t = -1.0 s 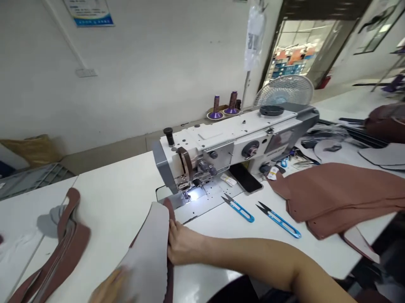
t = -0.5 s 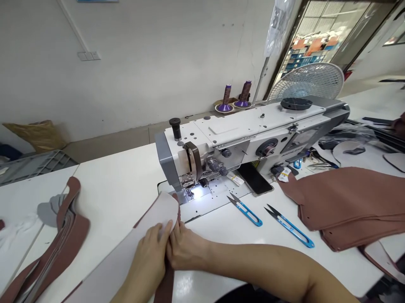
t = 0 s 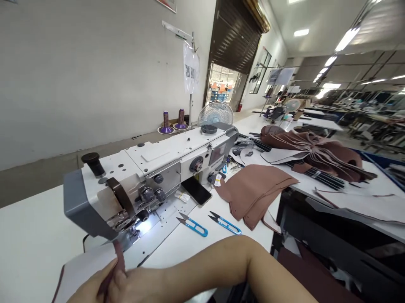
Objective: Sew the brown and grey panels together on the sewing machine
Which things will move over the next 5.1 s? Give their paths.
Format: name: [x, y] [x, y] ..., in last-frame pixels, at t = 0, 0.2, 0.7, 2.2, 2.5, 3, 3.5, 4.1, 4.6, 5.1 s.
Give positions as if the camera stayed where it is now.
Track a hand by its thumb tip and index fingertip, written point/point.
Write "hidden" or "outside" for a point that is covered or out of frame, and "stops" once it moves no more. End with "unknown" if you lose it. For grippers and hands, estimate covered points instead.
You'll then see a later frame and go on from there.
wide brown panel with grey backing: [81, 274] [86, 302] outside outside outside outside outside outside outside outside
narrow curved brown strip: [119, 259] outside outside outside outside outside outside outside outside outside
left hand: [110, 283]/[124, 261] [113, 288]/[119, 257] [122, 278]/[129, 248] [132, 262]/[140, 239] [132, 258]/[138, 237] [133, 262]/[139, 243] [126, 275]/[138, 246] [128, 267]/[137, 241] [126, 269]/[137, 243] [131, 260]/[141, 243]
right hand: outside/[113, 295] outside/[121, 292] [132, 299]/[127, 287] [136, 289]/[129, 278] [134, 288]/[128, 275] [134, 285]/[130, 276] [139, 279]/[136, 271] [139, 270]/[135, 264] [141, 271]/[138, 266] [142, 268]/[137, 263]

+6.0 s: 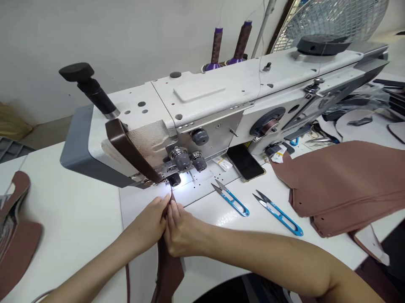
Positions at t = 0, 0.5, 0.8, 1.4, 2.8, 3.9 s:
wide brown panel with grey backing: [142, 263] [134, 214] [134, 209] [133, 206] [133, 202] [134, 199]
narrow curved brown strip: [170, 274] [163, 262] [159, 264] [164, 265] [170, 249] [160, 239]
left hand: [159, 216]/[172, 197] [162, 223]/[173, 194] [163, 211]/[171, 190] [159, 213]/[170, 193] [163, 202]/[170, 191] [164, 196]/[169, 200]
right hand: [168, 228]/[166, 219] [166, 225]/[164, 214] [165, 229]/[163, 219] [167, 224]/[166, 217] [165, 222]/[162, 208] [163, 228]/[161, 215]

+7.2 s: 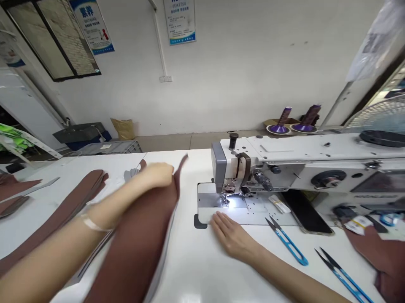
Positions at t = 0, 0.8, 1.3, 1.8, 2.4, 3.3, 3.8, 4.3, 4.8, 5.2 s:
wide brown panel with grey backing: hidden [152, 247] [158, 246] [159, 246] [172, 273] [210, 261] [217, 258] [219, 262] [222, 262] [221, 259]
narrow curved brown strip: hidden [189, 194] [191, 192] [195, 195] [201, 223] [233, 277] [240, 274] [243, 280] stops
long brown strip with grey backing: [57, 221] [57, 221] [56, 218] [91, 234] [151, 263] [184, 230] [193, 224] [195, 225] [217, 212] [219, 208]
right hand: [222, 233]/[211, 223] [191, 220]/[188, 224] [190, 214]/[183, 208] [195, 213]/[187, 207] [196, 255]/[191, 240] [226, 235]/[223, 226] [230, 233]/[227, 225] [232, 231]/[230, 225] [231, 231]/[228, 223] [232, 232]/[228, 222]

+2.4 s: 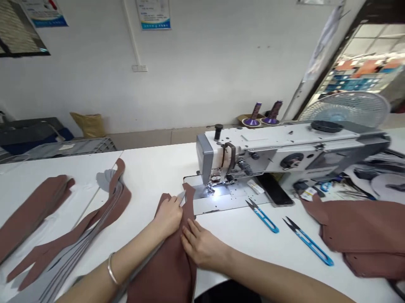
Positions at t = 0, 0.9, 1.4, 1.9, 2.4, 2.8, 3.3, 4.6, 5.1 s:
wide brown panel with grey backing: [163, 271] [201, 249] [207, 244] [209, 247] [212, 246] [211, 243] [211, 241] [210, 238] [208, 237]
narrow curved brown strip: [189, 215] [222, 256] [228, 252] [230, 256] [231, 256] [230, 254] [226, 253] [224, 251] [222, 248]
long brown strip with grey backing: [139, 268] [173, 225] [182, 217] [184, 218] [204, 201] [206, 197] [200, 234] stops
left hand: [178, 214]/[180, 215] [203, 204]/[207, 195] [205, 201]/[209, 193] [204, 201]/[207, 193] [208, 208]/[210, 199] [211, 205]/[211, 196] [210, 204]/[212, 196] [210, 205]/[214, 200] [208, 208]/[212, 200]
right hand: [187, 246]/[180, 234] [213, 221]/[209, 213] [217, 218]/[213, 212] [219, 216]/[216, 211] [217, 216]/[214, 209] [218, 217]/[214, 209] [218, 218]/[215, 212] [217, 221]/[215, 218] [217, 219]/[214, 215]

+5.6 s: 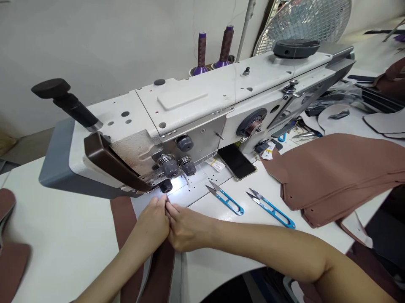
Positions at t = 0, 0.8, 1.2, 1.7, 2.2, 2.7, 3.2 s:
wide brown panel with grey backing: [158, 265] [149, 268] [147, 264] [126, 227] [120, 221] [121, 215] [120, 215]
narrow curved brown strip: [177, 271] [168, 261] [168, 251] [169, 239] hidden hidden hidden
long brown strip with grey backing: [143, 209] [147, 204] [144, 203] [141, 201] [146, 198] [159, 198] [155, 197]
left hand: [158, 212]/[164, 197] [148, 221]/[160, 200] [153, 213]/[164, 202] [157, 207]/[167, 208] [158, 209]/[165, 208] [156, 206]/[164, 202] [155, 205]/[161, 204]
right hand: [170, 229]/[168, 226] [169, 229]/[168, 223] [168, 227]/[166, 218] [166, 223]/[162, 212] [168, 232]/[163, 222] [168, 233]/[164, 224] [164, 229]/[158, 218]

